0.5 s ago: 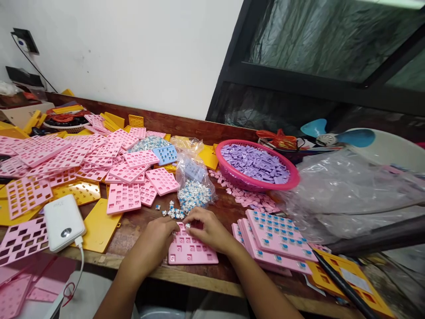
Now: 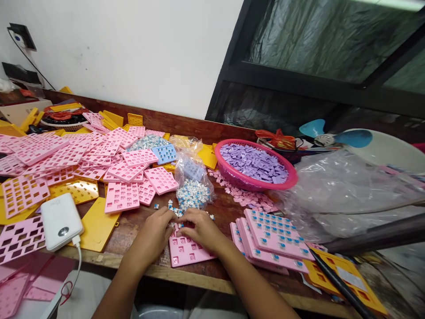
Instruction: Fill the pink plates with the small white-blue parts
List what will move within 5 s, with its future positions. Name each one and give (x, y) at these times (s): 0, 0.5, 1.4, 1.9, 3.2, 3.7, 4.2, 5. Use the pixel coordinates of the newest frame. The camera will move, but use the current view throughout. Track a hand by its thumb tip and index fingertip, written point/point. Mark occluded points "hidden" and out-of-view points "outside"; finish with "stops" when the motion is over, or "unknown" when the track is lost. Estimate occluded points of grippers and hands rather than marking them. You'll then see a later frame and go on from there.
pink plate with square holes: (191, 245) (193, 246) (191, 246) (191, 246) (193, 248) (188, 251) (188, 251) (189, 258)
left hand: (172, 225)/(178, 226) (175, 228)/(179, 235) (173, 228)/(183, 225) (172, 226)/(184, 223) (175, 220)/(184, 216) (171, 217)/(175, 218) (168, 221)/(168, 218) (173, 239)/(177, 241)
right hand: (178, 233)/(176, 225) (181, 228)/(176, 224) (182, 227)/(179, 227) (182, 217)/(180, 216) (191, 229)/(186, 230) (184, 215)/(180, 212) (185, 215)/(180, 216) (195, 230)/(191, 234)

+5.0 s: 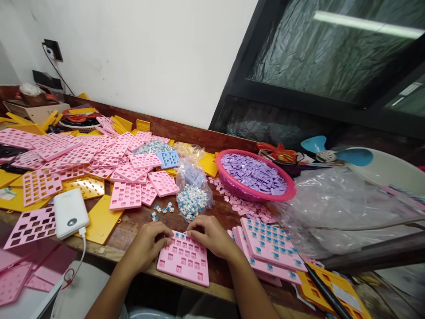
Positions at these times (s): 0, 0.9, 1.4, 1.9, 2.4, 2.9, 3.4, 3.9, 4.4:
left hand: (170, 238)/(174, 240) (164, 241)/(170, 243) (166, 239)/(168, 237) (158, 220)/(165, 218) (157, 223)/(161, 224) (164, 225)/(168, 225) (171, 242)/(175, 240) (172, 246)/(176, 241) (171, 241)/(168, 244)
right hand: (192, 231)/(188, 235) (189, 237)/(185, 240) (198, 232)/(192, 229) (202, 222)/(199, 218) (198, 227)/(195, 219) (198, 244)/(193, 238) (195, 241)/(191, 240) (193, 241)/(190, 243) (209, 234)/(202, 225)

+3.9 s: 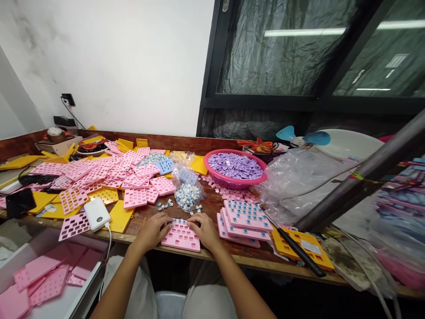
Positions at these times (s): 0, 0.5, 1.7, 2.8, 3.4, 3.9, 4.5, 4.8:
right hand: (189, 222)/(187, 224) (200, 215)/(194, 210) (192, 222)/(192, 222) (197, 215)/(194, 213) (189, 222)/(187, 220) (189, 228)/(186, 225) stops

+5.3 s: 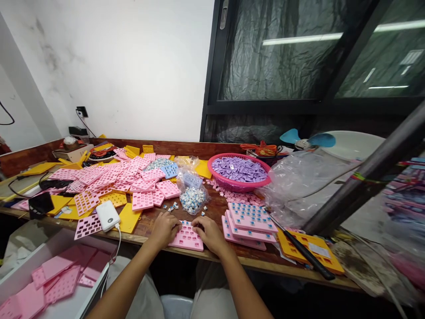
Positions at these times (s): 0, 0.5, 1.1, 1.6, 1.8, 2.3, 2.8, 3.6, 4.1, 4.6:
left hand: (180, 225)/(182, 226) (180, 225)/(181, 225) (171, 212)/(172, 211) (166, 223)/(166, 219) (166, 227)/(166, 224) (173, 228)/(172, 226) (174, 230)/(175, 232) (173, 228)/(174, 231) (173, 225)/(175, 227) unknown
right hand: (196, 226)/(192, 227) (195, 226)/(190, 226) (191, 223)/(189, 222) (176, 206)/(174, 203) (180, 210)/(177, 208) (197, 228)/(196, 228) (200, 228)/(197, 230) (200, 227)/(198, 229) (201, 226)/(199, 230) (201, 233)/(197, 227)

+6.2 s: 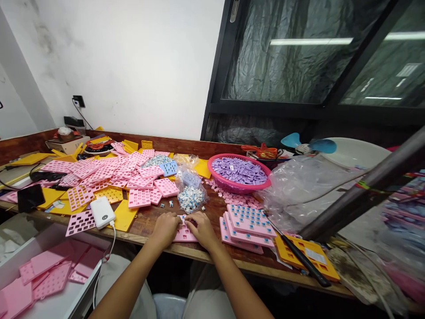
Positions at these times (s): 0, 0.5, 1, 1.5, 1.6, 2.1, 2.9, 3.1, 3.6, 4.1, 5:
left hand: (179, 223)/(181, 226) (183, 231)/(183, 231) (163, 207)/(165, 209) (166, 219)/(170, 215) (172, 229)/(178, 227) (178, 231)/(183, 233) (169, 202)/(169, 203) (169, 202)/(169, 205) (171, 203)/(173, 204) (174, 226)/(177, 221) (176, 240)/(177, 239)

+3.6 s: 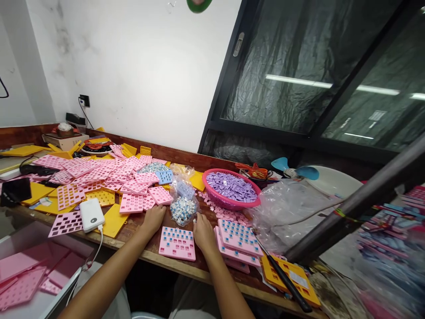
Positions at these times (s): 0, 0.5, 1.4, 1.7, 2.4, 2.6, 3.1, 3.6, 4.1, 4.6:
left hand: (162, 212)/(165, 213) (164, 235)/(168, 231) (165, 251)/(165, 250) (165, 248)/(166, 251) (163, 249)/(165, 248) (162, 249)/(165, 249) (162, 249)/(165, 247) (163, 248)/(165, 249) (182, 209)/(179, 208) (180, 209)/(184, 202)
right hand: (198, 223)/(194, 216) (188, 233)/(185, 229) (177, 243)/(172, 243) (177, 243)/(173, 240) (177, 240)/(172, 233) (177, 238)/(173, 234) (176, 237)/(173, 240) (177, 234)/(175, 237) (186, 210)/(185, 204) (190, 207)/(193, 200)

